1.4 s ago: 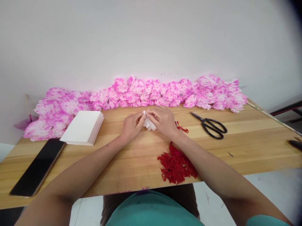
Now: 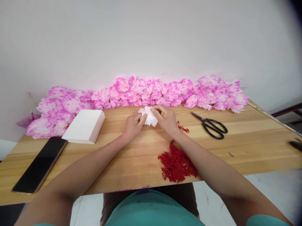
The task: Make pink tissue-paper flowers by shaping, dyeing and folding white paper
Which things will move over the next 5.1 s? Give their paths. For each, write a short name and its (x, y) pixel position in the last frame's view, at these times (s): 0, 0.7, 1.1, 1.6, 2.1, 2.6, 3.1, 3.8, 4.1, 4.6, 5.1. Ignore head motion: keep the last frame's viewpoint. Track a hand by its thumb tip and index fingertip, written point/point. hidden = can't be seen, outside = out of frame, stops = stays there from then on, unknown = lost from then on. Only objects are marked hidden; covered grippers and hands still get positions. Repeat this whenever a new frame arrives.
white tissue-paper flower: (149, 116) (144, 110) (148, 110) (145, 109) (144, 108) (143, 108) (146, 109) (149, 117) stops
left hand: (146, 115)/(143, 124) (142, 110)/(142, 120) (146, 116)/(145, 118) (143, 111)/(144, 117) (143, 112)/(146, 119) (140, 110)/(144, 116) (144, 112)/(148, 118) (144, 113)/(148, 115) (149, 118)/(147, 107) (148, 116)/(147, 118) (147, 115)/(147, 118)
right hand: (151, 109)/(150, 112) (150, 111)/(152, 116) (153, 109)/(154, 111) (157, 105)/(156, 107) (147, 116)/(148, 112) (153, 109)/(150, 112) (164, 173)/(174, 172) (152, 115)/(151, 114) (152, 116)/(148, 115) (150, 118)/(148, 113) (152, 115)/(152, 117)

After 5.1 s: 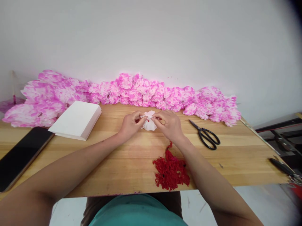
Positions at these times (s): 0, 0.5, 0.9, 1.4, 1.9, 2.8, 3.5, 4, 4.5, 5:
white tissue-paper flower: (149, 121) (148, 121) (149, 122) (148, 119) (147, 114) (146, 113) (146, 114) (143, 111) stops
small bowl of magenta dye: hidden hidden hidden hidden (248, 191) (248, 191) (230, 171) (160, 155) (146, 141) (148, 139)
wooden dye stick: hidden hidden hidden hidden hidden (239, 161) (225, 151) (164, 131) (153, 127) (154, 126)
left hand: (147, 117)/(146, 119) (147, 117)/(146, 119) (147, 118)/(146, 120) (145, 116)/(144, 118) (138, 110)/(143, 116) (137, 108)/(142, 115) (138, 107)/(141, 114) (133, 105)/(138, 112) stops
right hand: (152, 117)/(152, 119) (149, 121)/(150, 117) (151, 119)/(154, 122) (153, 115)/(154, 111) (153, 132)/(149, 130) (216, 171)/(247, 164) (208, 160)/(238, 148) (152, 156)/(169, 122) (144, 155)/(152, 120) (152, 148)/(147, 119)

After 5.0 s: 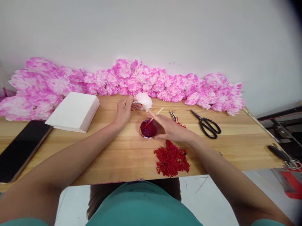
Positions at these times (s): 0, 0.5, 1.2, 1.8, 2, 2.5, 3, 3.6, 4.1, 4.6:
wooden dye stick: (155, 117) (157, 121) (157, 120) (158, 135) (156, 138) (161, 124) (159, 125) (158, 137) (155, 141) (155, 141)
left hand: (133, 94)/(138, 103) (134, 94)/(139, 103) (133, 94)/(139, 103) (135, 94)/(139, 103) (134, 94)/(139, 103) (134, 94)/(139, 102) (135, 94)/(140, 103) (134, 95)/(140, 103) (141, 101)/(140, 104) (145, 107)/(143, 105)
right hand: (153, 138)/(147, 110) (145, 140)/(149, 109) (156, 137)/(148, 115) (145, 140)/(144, 114) (149, 141)/(149, 114) (160, 125)/(157, 126) (160, 126)/(156, 129) (154, 139)/(149, 139) (167, 117)/(161, 106) (152, 100)/(153, 104)

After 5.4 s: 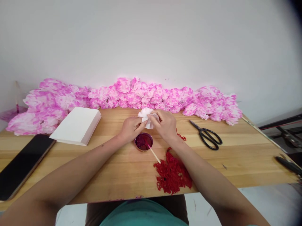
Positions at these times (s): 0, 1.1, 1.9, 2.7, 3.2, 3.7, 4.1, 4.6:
left hand: (146, 122)/(139, 129) (146, 119)/(145, 125) (147, 119)/(146, 121) (144, 116)/(145, 124) (139, 114)/(145, 121) (140, 114)/(148, 122) (142, 116)/(148, 125) (145, 116)/(150, 120)
right hand: (149, 115)/(151, 117) (154, 114)/(152, 115) (150, 117)/(149, 118) (146, 122)/(146, 118) (157, 116)/(156, 121) (159, 170)/(164, 177) (150, 119)/(149, 119) (154, 118)/(151, 113)

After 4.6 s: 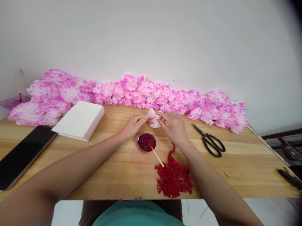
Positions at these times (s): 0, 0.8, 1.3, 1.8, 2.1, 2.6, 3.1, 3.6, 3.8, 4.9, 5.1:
left hand: (150, 116)/(154, 120) (152, 119)/(153, 125) (154, 121)/(152, 123) (153, 121)/(152, 123) (154, 120)/(151, 125) (153, 120)/(151, 124) (151, 122)/(151, 121) (153, 122)/(152, 124) stops
right hand: (159, 119)/(155, 114) (156, 119)/(158, 123) (152, 121)/(156, 124) (153, 121)/(156, 124) (151, 122)/(156, 125) (150, 124)/(154, 124) (155, 122)/(153, 123) stops

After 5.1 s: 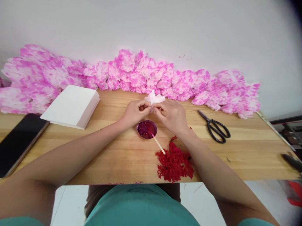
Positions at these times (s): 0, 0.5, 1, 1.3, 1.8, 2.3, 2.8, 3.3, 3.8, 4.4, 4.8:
left hand: (152, 109)/(151, 111) (152, 109)/(151, 111) (152, 109)/(150, 111) (151, 110)/(150, 112) (152, 109)/(151, 112) (151, 110)/(151, 113) (151, 109)/(150, 110) (148, 108)/(147, 110) (152, 107)/(150, 107) (151, 103)/(148, 105) (152, 101)/(149, 102)
right hand: (155, 108)/(153, 111) (155, 108)/(155, 111) (156, 108)/(155, 110) (155, 109)/(155, 112) (156, 107)/(156, 111) (155, 109)/(155, 112) (159, 106)/(158, 109) (164, 103)/(161, 104) (157, 104)/(154, 105) (159, 102)/(157, 103) (158, 103)/(156, 102)

